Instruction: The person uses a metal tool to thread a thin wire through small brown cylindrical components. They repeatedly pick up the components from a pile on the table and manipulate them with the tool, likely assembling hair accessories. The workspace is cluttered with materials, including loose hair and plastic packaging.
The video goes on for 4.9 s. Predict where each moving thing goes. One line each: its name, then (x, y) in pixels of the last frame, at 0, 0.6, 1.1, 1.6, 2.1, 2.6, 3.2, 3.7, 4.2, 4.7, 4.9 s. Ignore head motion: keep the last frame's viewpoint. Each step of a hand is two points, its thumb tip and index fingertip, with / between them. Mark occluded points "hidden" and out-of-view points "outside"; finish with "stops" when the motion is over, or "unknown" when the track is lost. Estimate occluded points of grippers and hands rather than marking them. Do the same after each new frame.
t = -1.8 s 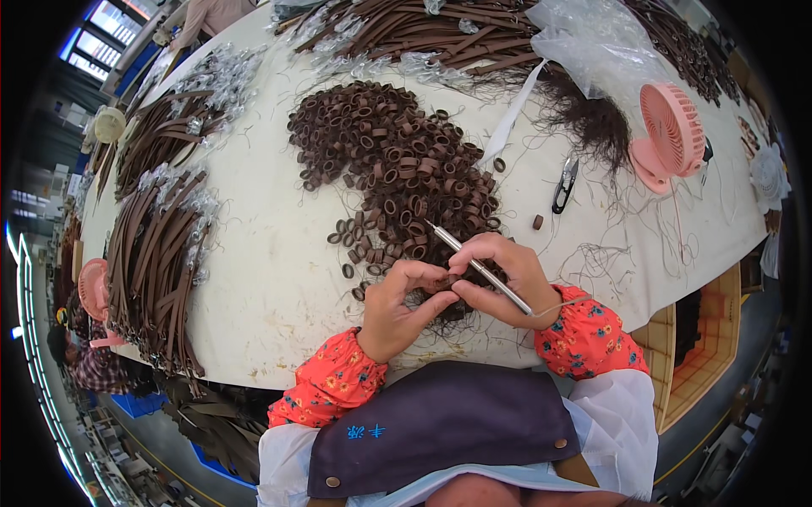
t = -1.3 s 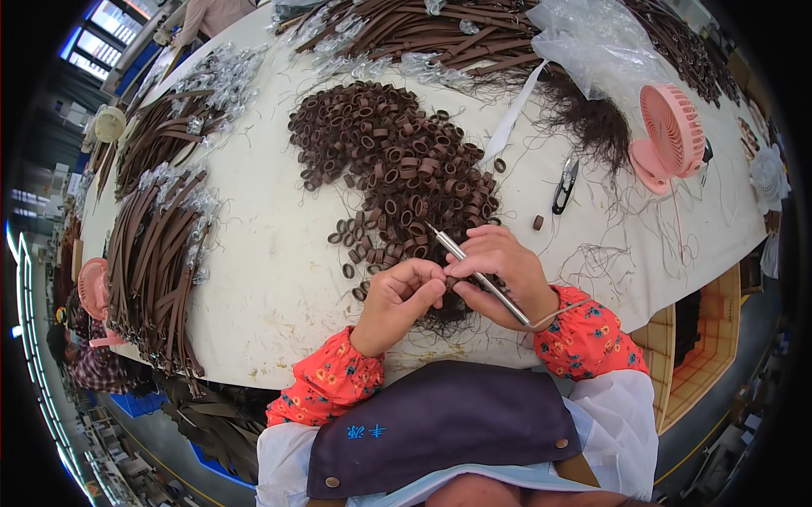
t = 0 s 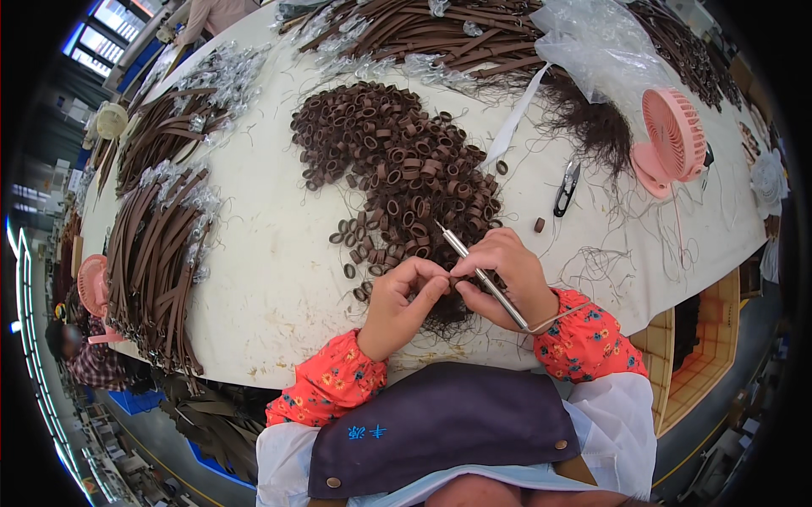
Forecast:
silver pen-shaped metal tool with cord: (483, 278) (487, 282) (488, 276) (497, 266) (518, 264) (514, 265) (517, 265) (489, 280) (492, 283) (488, 279) (514, 261)
left hand: (441, 281)/(444, 279) (444, 291)/(448, 284) (443, 285)/(444, 280) (432, 274)/(432, 270) (431, 274)/(431, 270) (432, 274)/(431, 270) (432, 274)/(431, 270) (438, 274)/(438, 265) (444, 296)/(451, 281) (435, 277)/(437, 271) (431, 275)/(432, 270)
right hand: (467, 283)/(466, 269) (468, 286)/(469, 271) (467, 286)/(469, 266) (478, 275)/(473, 257) (495, 268)/(478, 279) (491, 269)/(474, 280) (493, 271)/(476, 278) (467, 284)/(466, 264) (471, 284)/(467, 269) (467, 285)/(462, 262) (494, 262)/(477, 257)

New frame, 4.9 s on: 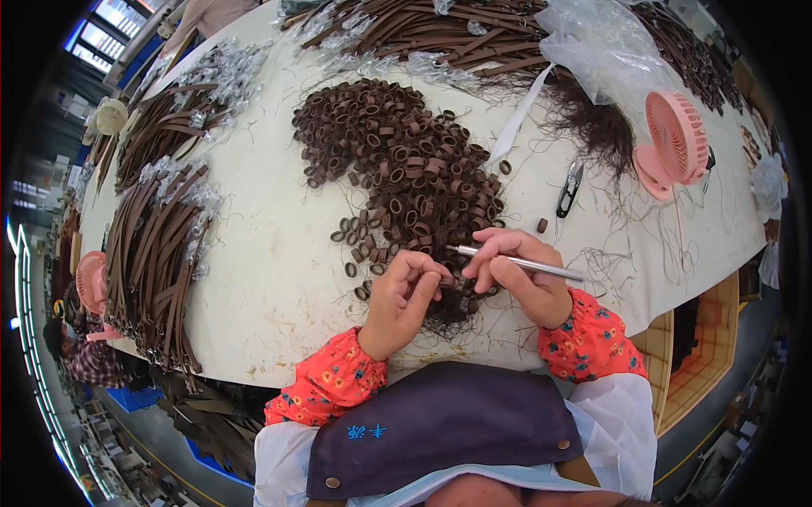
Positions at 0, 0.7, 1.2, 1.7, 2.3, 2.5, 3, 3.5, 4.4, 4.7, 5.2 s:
silver pen-shaped metal tool with cord: (518, 261) (515, 259) (487, 275) (492, 265) (519, 261) (518, 263) (512, 278) (515, 276) (490, 263) (498, 259) (488, 274)
small brown leather loop: hidden hidden hidden hidden hidden hidden hidden hidden hidden (460, 262) (450, 276)
left hand: (433, 275)/(434, 270) (434, 281)/(434, 275) (434, 280)/(435, 271) (438, 280)/(437, 270) (428, 266)/(430, 263) (431, 267)/(432, 265) (433, 268)/(434, 267) (433, 271)/(431, 271) (446, 290)/(448, 268) (448, 285)/(451, 269) (448, 290)/(442, 274)
right hand: (498, 262)/(480, 257) (495, 264)/(478, 277) (465, 284)/(464, 263) (470, 274)/(463, 247) (499, 263)/(482, 271) (497, 265)/(481, 271) (486, 280)/(476, 280) (491, 278)/(478, 281) (476, 260)/(471, 244) (479, 254)/(474, 242) (467, 281)/(462, 266)

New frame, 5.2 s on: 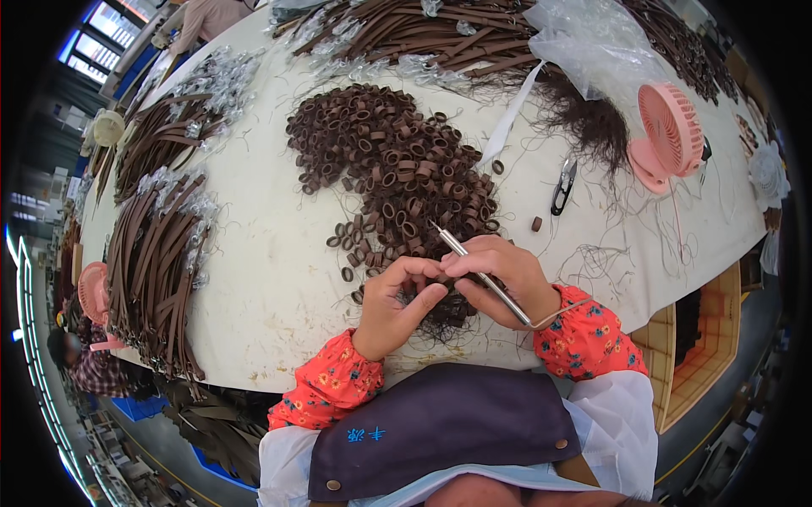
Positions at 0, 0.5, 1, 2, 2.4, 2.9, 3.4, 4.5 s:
silver pen-shaped metal tool with cord: (482, 275) (487, 276) (482, 282) (511, 261) (479, 273) (483, 272) (478, 281) (507, 261)
left hand: (444, 292)/(437, 276) (440, 288)/(440, 279) (431, 280)/(433, 276) (428, 279)/(429, 274) (431, 275)/(429, 269) (424, 272)/(422, 250) (435, 277)/(437, 274) (427, 274)/(430, 269)
right hand: (461, 283)/(455, 267) (460, 283)/(463, 270) (460, 288)/(458, 272) (491, 266)/(474, 277) (458, 282)/(459, 264) (464, 273)/(463, 259) (463, 286)/(459, 270) (489, 264)/(472, 276)

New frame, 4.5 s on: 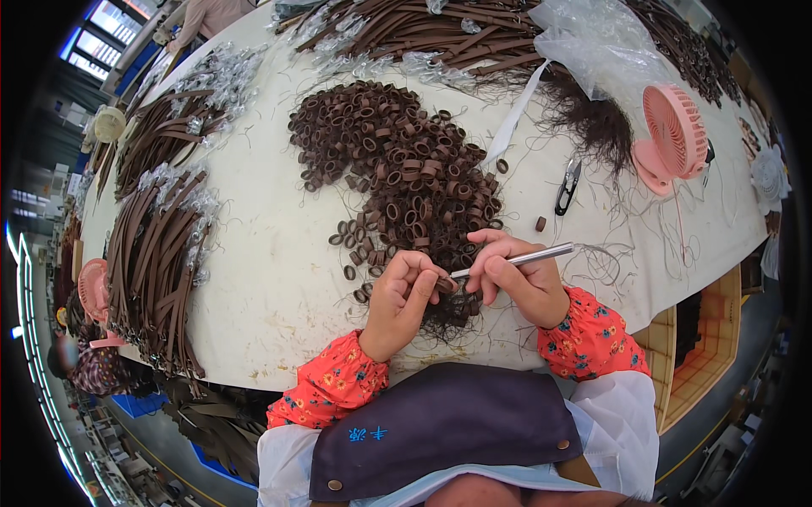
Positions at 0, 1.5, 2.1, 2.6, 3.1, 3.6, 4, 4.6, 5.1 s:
silver pen-shaped metal tool with cord: (511, 261) (520, 256) (514, 263) (484, 265) (482, 275) (520, 254) (515, 255) (525, 246) (527, 245)
small brown leather loop: (445, 284) (435, 266) (435, 265) (456, 274) (451, 281) (440, 270) (441, 270) hidden hidden
left hand: (430, 273)/(434, 268) (426, 265)/(428, 265) (424, 265)/(428, 263) (443, 285)/(448, 277) (448, 289)/(452, 281) (434, 275)/(435, 275) (433, 273)/(434, 277) (414, 262)/(416, 248) (427, 278)/(411, 260)
right hand: (494, 265)/(476, 276) (505, 255)/(486, 255) (499, 266)/(484, 270) (461, 288)/(460, 259) (464, 291)/(461, 270) (510, 252)/(489, 259) (505, 252)/(489, 269) (518, 237)/(499, 254) (521, 240)/(497, 244)

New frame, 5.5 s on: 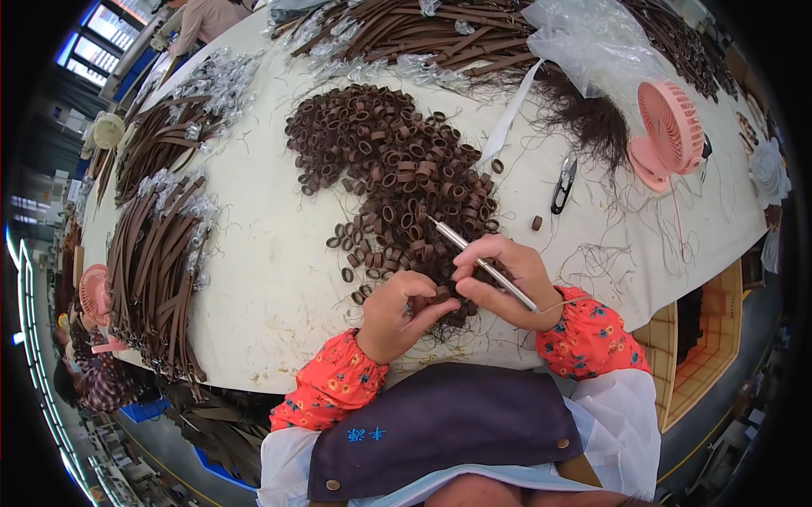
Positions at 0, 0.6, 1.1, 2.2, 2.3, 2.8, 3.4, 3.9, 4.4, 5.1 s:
silver pen-shaped metal tool with cord: (485, 265) (481, 267) (481, 266) (510, 259) (499, 267) (482, 278) (480, 268) (506, 261) (478, 274) (487, 257)
small brown leather loop: (440, 294) (453, 278) (443, 284) (440, 284) (441, 284) (455, 279) (440, 285) (440, 286) (442, 287) (442, 273)
left hand: (445, 301)/(427, 291) (436, 286)/(439, 275) (429, 276)/(431, 272) (425, 275)/(426, 270) (427, 273)/(429, 270) (437, 283)/(440, 276) (427, 273)/(429, 269) (426, 272)/(428, 271) (427, 274)/(429, 270) (435, 280)/(435, 273)
right hand: (464, 290)/(463, 260) (464, 283)/(464, 263) (465, 281)/(462, 259) (490, 269)/(478, 270) (473, 282)/(470, 266) (468, 282)/(465, 265) (467, 279)/(462, 257) (493, 262)/(477, 274) (460, 290)/(460, 267) (470, 269)/(463, 242)

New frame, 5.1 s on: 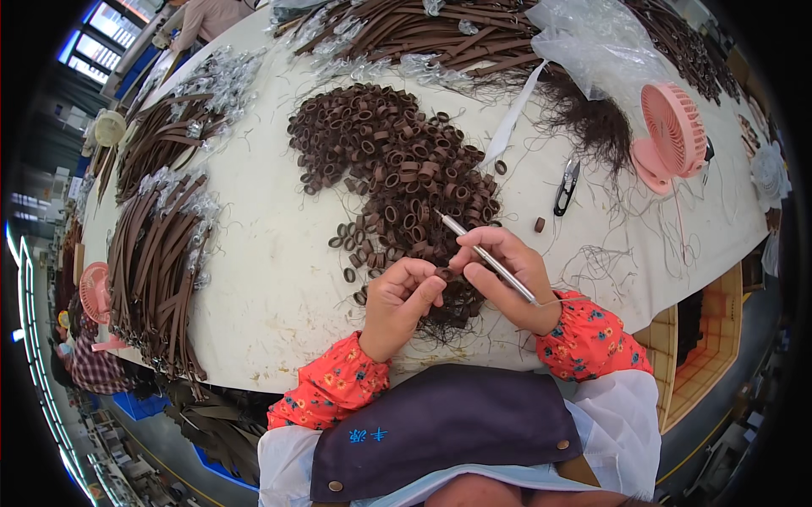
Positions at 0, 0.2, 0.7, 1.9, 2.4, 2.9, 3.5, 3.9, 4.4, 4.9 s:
silver pen-shaped metal tool with cord: (490, 259) (521, 255) (515, 258) (523, 260) (523, 256) (529, 251) (479, 265) (484, 269) (474, 275) (511, 262)
left hand: (437, 280)/(437, 273) (429, 273)/(430, 269) (430, 273)/(431, 268) (445, 278)/(445, 262) (435, 280)/(435, 263) (437, 288)/(437, 275) (434, 275)/(423, 263) (447, 283)/(450, 262) (437, 278)/(440, 273) (425, 270)/(428, 268)
right hand: (472, 270)/(466, 243) (509, 253)/(488, 256) (501, 258)/(485, 267) (508, 257)/(492, 262) (512, 252)/(491, 255) (515, 249)/(496, 246) (461, 285)/(460, 261) (474, 281)/(468, 264) (462, 287)/(458, 268) (500, 263)/(479, 269)

